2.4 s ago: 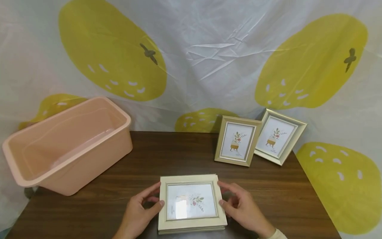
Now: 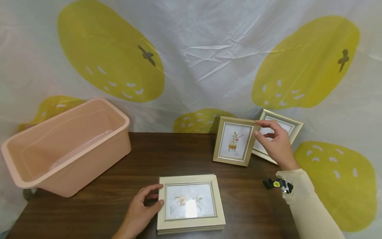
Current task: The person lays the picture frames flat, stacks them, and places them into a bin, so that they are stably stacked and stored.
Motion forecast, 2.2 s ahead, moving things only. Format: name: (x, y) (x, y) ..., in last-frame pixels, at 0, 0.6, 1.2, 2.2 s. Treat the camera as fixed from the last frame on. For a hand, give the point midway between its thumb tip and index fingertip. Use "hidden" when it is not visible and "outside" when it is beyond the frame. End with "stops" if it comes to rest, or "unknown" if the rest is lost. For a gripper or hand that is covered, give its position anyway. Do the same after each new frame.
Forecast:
right hand: (253, 127) (245, 128) (244, 133) (249, 135)

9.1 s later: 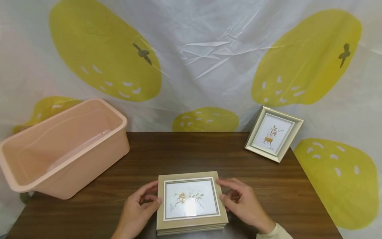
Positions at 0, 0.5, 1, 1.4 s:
right hand: (218, 186) (219, 184) (230, 166) (246, 149)

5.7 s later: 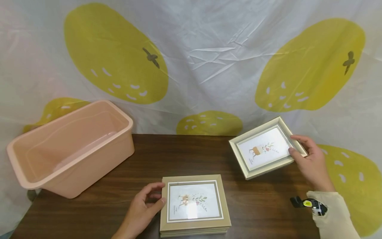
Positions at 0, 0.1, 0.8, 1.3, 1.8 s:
shiny silver picture frame: (266, 148) (265, 149) (246, 154) (228, 165) (217, 177)
left hand: (170, 187) (169, 186) (174, 169) (187, 162) (188, 167)
right hand: (285, 141) (285, 141) (270, 144) (255, 152) (247, 161)

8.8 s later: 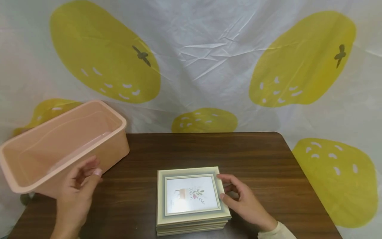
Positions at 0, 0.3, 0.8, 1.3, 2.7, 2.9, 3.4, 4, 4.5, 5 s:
pink plastic bin: (67, 149) (67, 149) (67, 149) (67, 150) (86, 153) (91, 154) (107, 156) (124, 155) (133, 151) (134, 150)
left hand: (107, 161) (80, 163) (47, 170) (36, 174) (64, 178) (72, 179) (91, 184) (108, 182) (114, 174) (113, 173)

